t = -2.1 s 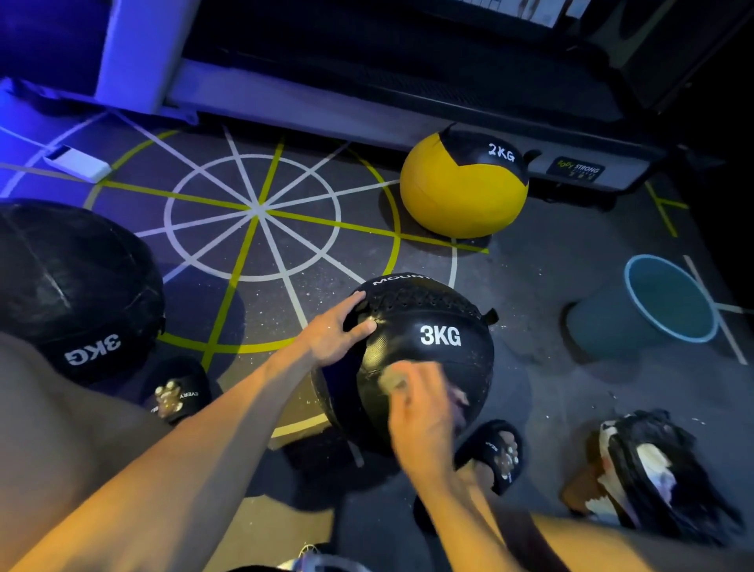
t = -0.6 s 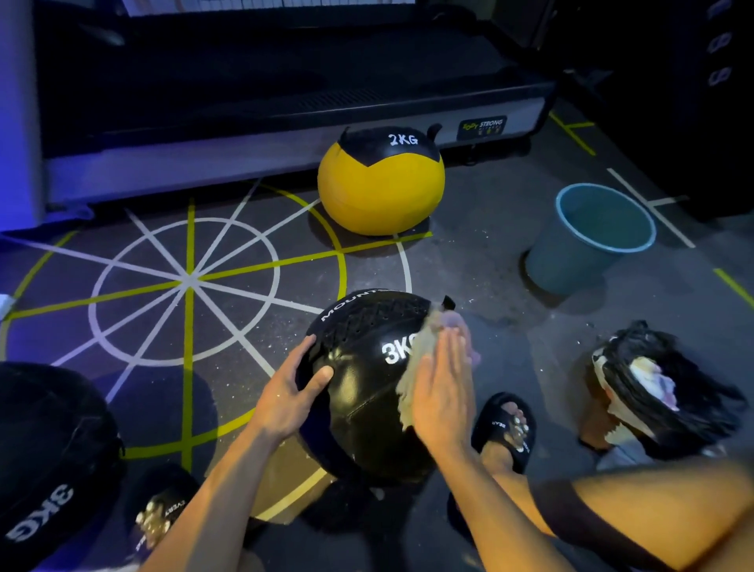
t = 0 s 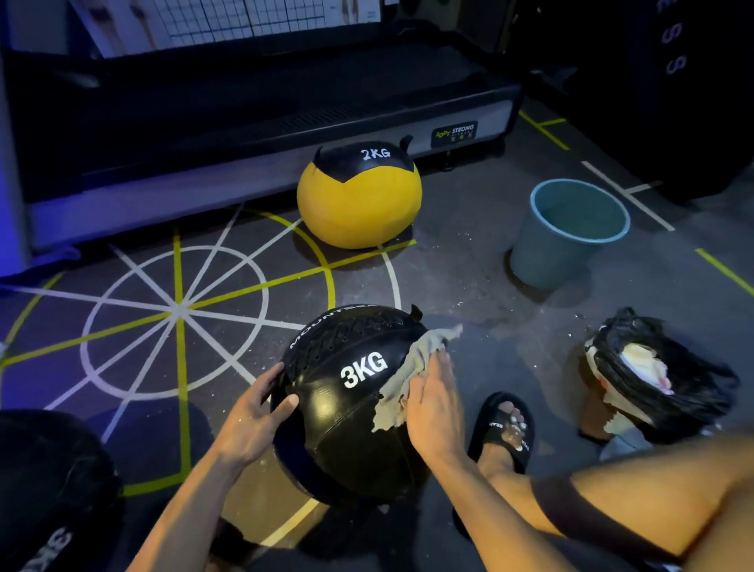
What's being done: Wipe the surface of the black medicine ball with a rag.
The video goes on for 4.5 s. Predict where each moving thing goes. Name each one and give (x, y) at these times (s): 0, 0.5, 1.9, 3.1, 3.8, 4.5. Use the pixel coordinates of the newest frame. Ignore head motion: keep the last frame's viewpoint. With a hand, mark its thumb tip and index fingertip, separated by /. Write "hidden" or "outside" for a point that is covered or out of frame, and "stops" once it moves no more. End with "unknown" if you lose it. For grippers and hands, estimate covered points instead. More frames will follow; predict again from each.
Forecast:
black 3KG medicine ball: (356, 405) (345, 416) (355, 447) stops
pink and grey rag: (411, 373) (378, 374) (354, 360) (374, 340) (352, 336) (378, 381)
left hand: (301, 394)/(289, 357) (327, 379)/(313, 347) (351, 324)/(342, 329) (306, 324)/(321, 321) (293, 311)/(315, 309) (331, 328)/(341, 347)
right hand: (424, 372)/(437, 346) (364, 406)/(379, 368) (371, 380)/(391, 373) (429, 300)/(432, 296) (417, 330)/(403, 318) (404, 332)/(392, 348)

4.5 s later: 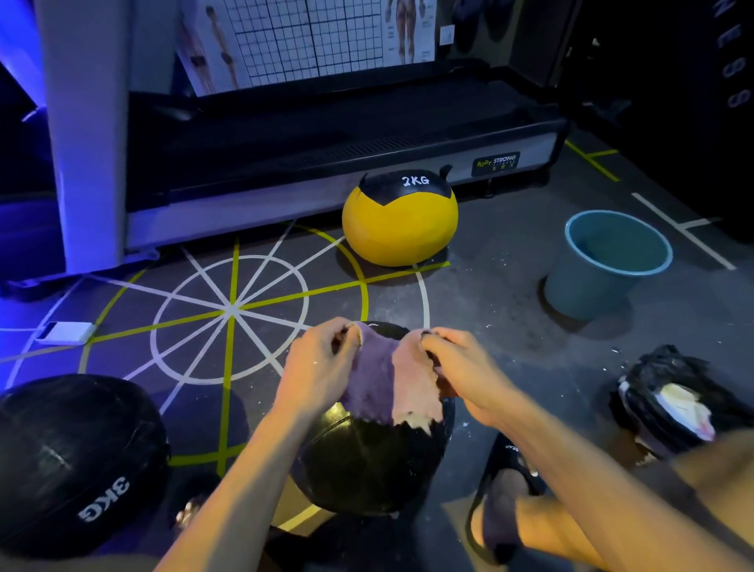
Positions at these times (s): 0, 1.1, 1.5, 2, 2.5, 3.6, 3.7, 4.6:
black 3KG medicine ball: (370, 427) (356, 404) (353, 404) (347, 411) (339, 426) (335, 450) (336, 453) (350, 458)
pink and grey rag: (391, 377) (427, 365) (422, 376) (387, 396) (409, 391) (393, 384) (378, 394) (419, 370)
left hand: (354, 326)/(361, 344) (360, 360)/(361, 333) (353, 359)/(355, 331) (341, 368)/(340, 337) (328, 416)/(318, 370) (338, 437)/(334, 389) (338, 444)/(334, 395) (355, 464)/(352, 413)
right hand: (418, 337)/(406, 350) (418, 378)/(417, 355) (413, 392)/(416, 367) (374, 423)/(376, 390) (397, 404)/(401, 374) (384, 400)/(370, 374) (375, 418)/(360, 390) (418, 367)/(406, 359)

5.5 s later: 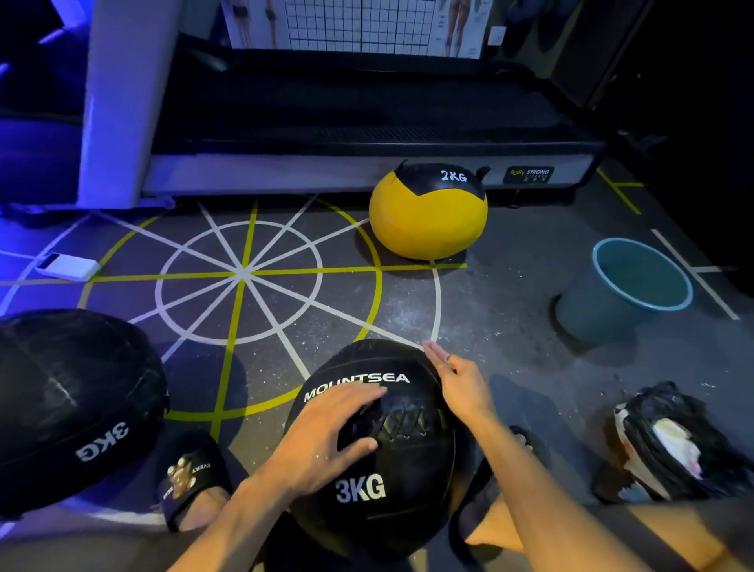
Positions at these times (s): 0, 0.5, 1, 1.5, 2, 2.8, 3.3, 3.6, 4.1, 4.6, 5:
black 3KG medicine ball: (377, 446) (377, 455) (386, 457) (387, 459) (390, 455) (397, 456) (394, 461) (391, 455) (354, 445) stops
pink and grey rag: (435, 353) (407, 349) (403, 349) (368, 359) (381, 352) (432, 355) (430, 357) (423, 352) (418, 355) (343, 357) (351, 352)
left hand: (382, 438)/(384, 386) (363, 451)/(368, 409) (368, 453)/(371, 411) (379, 447)/(383, 412) (375, 440)/(384, 404) (342, 457)/(309, 451) (337, 461)/(304, 464) (312, 450)/(300, 458) (306, 403)/(297, 422) (314, 414)/(316, 400) (319, 418)/(321, 404)
right hand: (438, 350)/(425, 340) (407, 344)/(395, 349) (415, 350)/(391, 344) (363, 376)/(335, 383) (391, 358)/(361, 357) (441, 364)/(421, 349) (440, 364)/(420, 348) (434, 358)/(414, 339) (428, 365)/(410, 344) (339, 374)/(316, 367) (345, 367)/(319, 365)

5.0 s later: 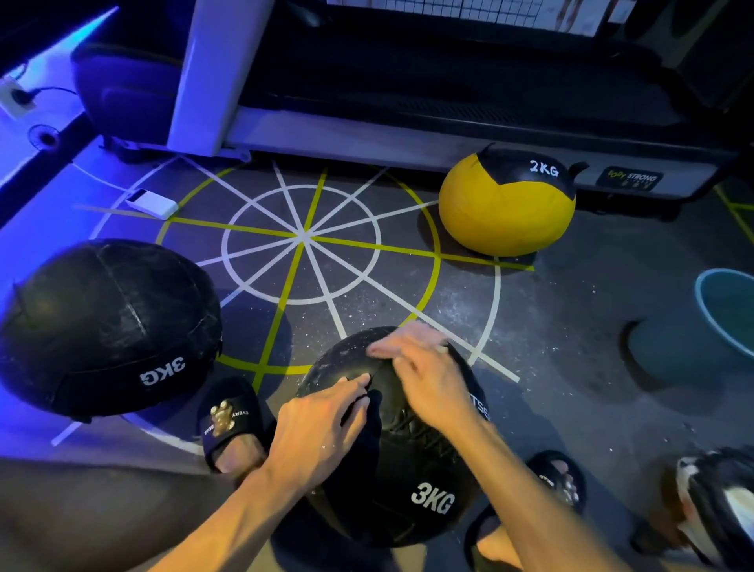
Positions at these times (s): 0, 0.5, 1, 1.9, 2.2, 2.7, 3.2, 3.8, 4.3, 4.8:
black 3KG medicine ball: (391, 436) (395, 438) (403, 444) (403, 445) (399, 443) (400, 441) (407, 437) (404, 435) (417, 451) (410, 427)
pink and grey rag: (406, 341) (416, 344) (414, 345) (441, 354) (443, 339) (413, 333) (354, 357) (414, 334) (456, 353) (529, 353)
left hand: (364, 401)/(367, 386) (368, 396)/(372, 381) (372, 406)/(377, 385) (380, 405)/(384, 389) (397, 428)/(389, 402) (411, 444)/(402, 403) (417, 436)/(409, 395) (410, 431)/(404, 393) (431, 449)/(451, 430) (418, 376)/(411, 348)
right hand: (398, 355)/(371, 346) (423, 357)/(399, 338) (422, 348)/(396, 355) (452, 368)/(428, 354) (452, 345)/(430, 335) (424, 332)/(405, 337) (365, 365)/(336, 384) (425, 343)/(390, 343) (474, 365)/(446, 351) (547, 358)/(519, 332)

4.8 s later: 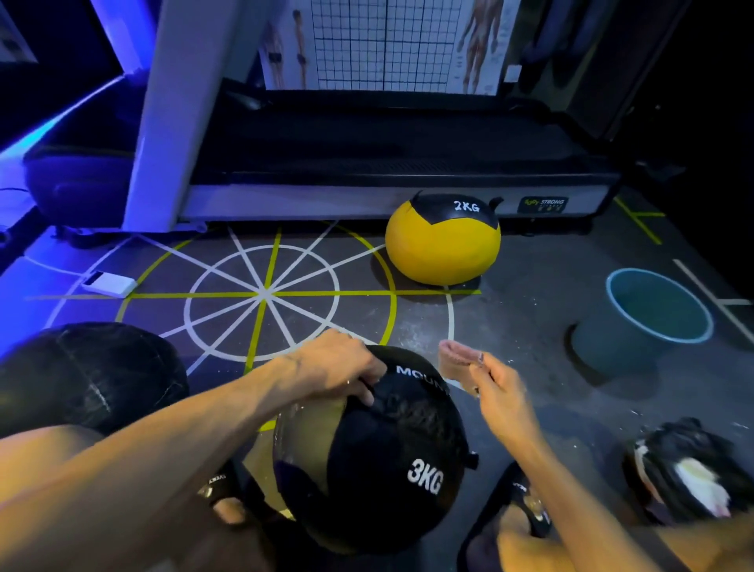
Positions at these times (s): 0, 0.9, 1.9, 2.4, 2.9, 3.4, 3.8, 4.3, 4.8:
black 3KG medicine ball: (371, 449) (340, 418) (340, 414) (339, 418) (342, 417) (339, 417) (337, 424) (333, 424) (331, 432)
pink and grey rag: (459, 363) (422, 376) (397, 398) (394, 401) (341, 432) (329, 447) (446, 365) (402, 388) (389, 394)
left hand: (372, 401)/(363, 378) (348, 362)/(324, 354) (344, 356)/(323, 358) (342, 355)/(339, 360) (348, 352)/(343, 360) (339, 355)/(332, 365) (328, 360)/(318, 374) (330, 381)/(326, 376) (320, 386)/(316, 383)
right hand: (475, 365)/(448, 347) (429, 383)/(414, 366) (400, 423)/(392, 395) (385, 417)/(387, 389) (354, 430)/(338, 446) (324, 482)/(314, 483) (450, 374)/(434, 356) (394, 406)/(394, 377) (394, 412)/(383, 381)

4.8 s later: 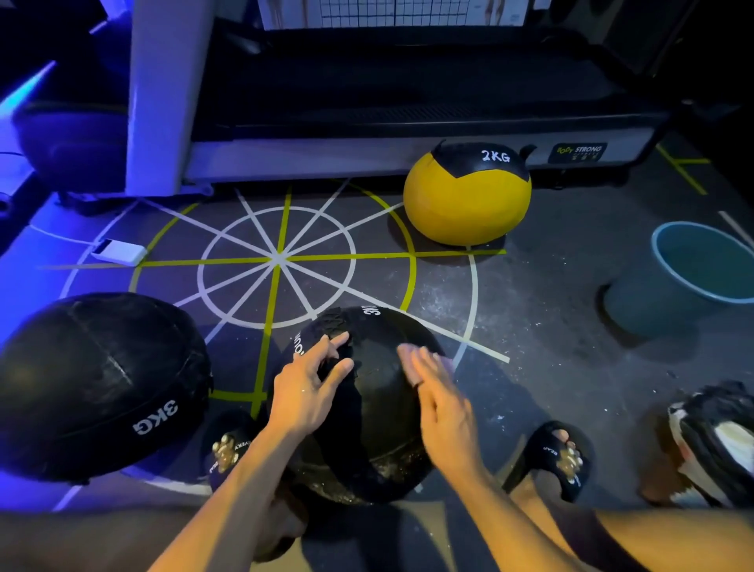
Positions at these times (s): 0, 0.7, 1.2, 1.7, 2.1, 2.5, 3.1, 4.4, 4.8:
black 3KG medicine ball: (362, 405) (360, 413) (365, 410) (370, 400) (421, 384) (394, 397) (374, 400) (382, 416) (384, 424)
pink and grey rag: (422, 364) (380, 369) (405, 345) (444, 353) (506, 355) (439, 385) (410, 379) (406, 334) (370, 361)
left hand: (348, 358)/(343, 354) (343, 372)/(334, 379) (350, 364)/(336, 375) (373, 331)/(371, 328) (389, 348)/(382, 354) (361, 362)/(350, 330) (335, 379)/(324, 340) (351, 408)/(340, 370) (359, 420)/(338, 361)
right hand: (428, 383)/(415, 351) (379, 391)/(353, 369) (416, 364)/(407, 332) (458, 376)/(451, 348) (512, 375)/(509, 348) (419, 410)/(419, 372) (396, 406)/(388, 370) (401, 344)/(383, 329) (379, 382)/(352, 384)

